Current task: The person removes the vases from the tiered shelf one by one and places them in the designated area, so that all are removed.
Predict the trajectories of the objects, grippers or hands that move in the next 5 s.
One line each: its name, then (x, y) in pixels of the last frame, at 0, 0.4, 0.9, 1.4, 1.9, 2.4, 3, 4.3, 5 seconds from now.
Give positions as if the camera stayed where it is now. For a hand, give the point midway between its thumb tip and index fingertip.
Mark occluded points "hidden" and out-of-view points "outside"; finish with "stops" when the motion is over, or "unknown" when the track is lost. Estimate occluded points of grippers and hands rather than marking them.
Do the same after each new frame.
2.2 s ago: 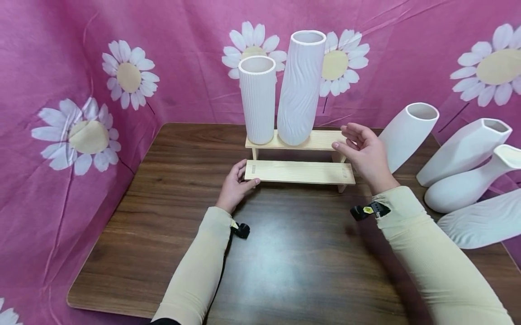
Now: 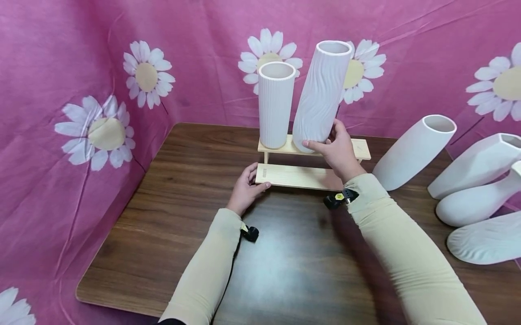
tall white wavy-textured vase: (321, 97) (327, 103) (337, 110) (343, 116) (349, 125) (352, 132) (359, 137) (387, 145) (405, 153)
right hand: (322, 128) (327, 134) (335, 143) (340, 149) (346, 157) (350, 162) (356, 169) (378, 176) (394, 185)

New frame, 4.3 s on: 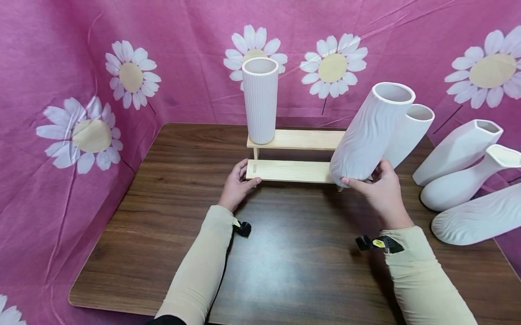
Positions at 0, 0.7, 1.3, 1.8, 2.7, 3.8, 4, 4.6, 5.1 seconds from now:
tall white wavy-textured vase: (370, 136) (387, 143) (400, 152) (406, 163) (409, 168) (411, 162) stops
right hand: (363, 167) (378, 175) (388, 182) (396, 189) (400, 192) (401, 186) stops

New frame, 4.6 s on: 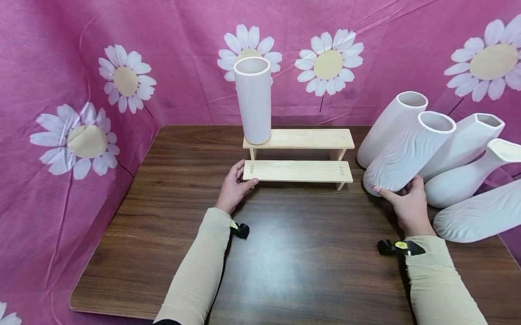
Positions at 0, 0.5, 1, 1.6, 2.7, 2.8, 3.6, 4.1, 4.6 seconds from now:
right hand: (400, 180) (399, 180) (404, 188) (399, 200) (369, 188) (367, 184) (339, 160) (339, 139) (331, 123)

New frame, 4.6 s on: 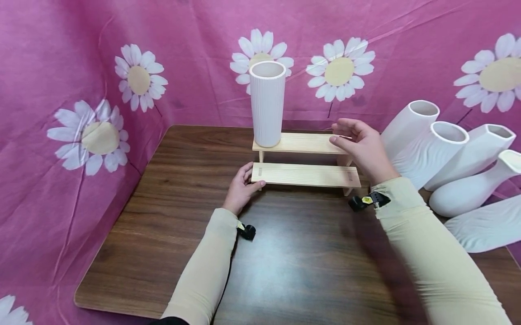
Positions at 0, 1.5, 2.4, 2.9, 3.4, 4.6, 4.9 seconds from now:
white ribbed cylindrical vase: (267, 105) (267, 105) (269, 105) (276, 110) (284, 117) (314, 142) (321, 148)
right hand: (343, 128) (288, 114) (271, 115) (276, 121) (284, 128) (309, 154) (316, 159)

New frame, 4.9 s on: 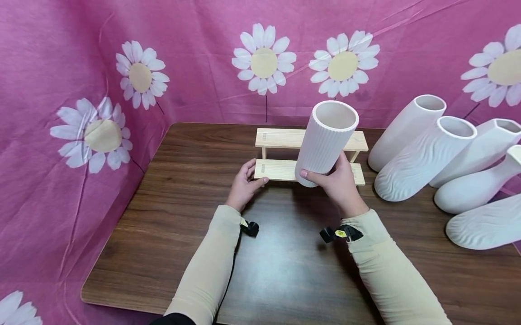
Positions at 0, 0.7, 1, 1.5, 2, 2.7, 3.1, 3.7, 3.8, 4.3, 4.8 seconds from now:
white ribbed cylindrical vase: (324, 144) (337, 152) (344, 154) (359, 161) (378, 169) (400, 184) (407, 188) (424, 194) (425, 195) (429, 197) (434, 196)
right hand: (319, 156) (332, 164) (339, 166) (352, 173) (369, 181) (393, 192) (398, 197) (411, 203) (413, 203) (418, 205) (421, 203)

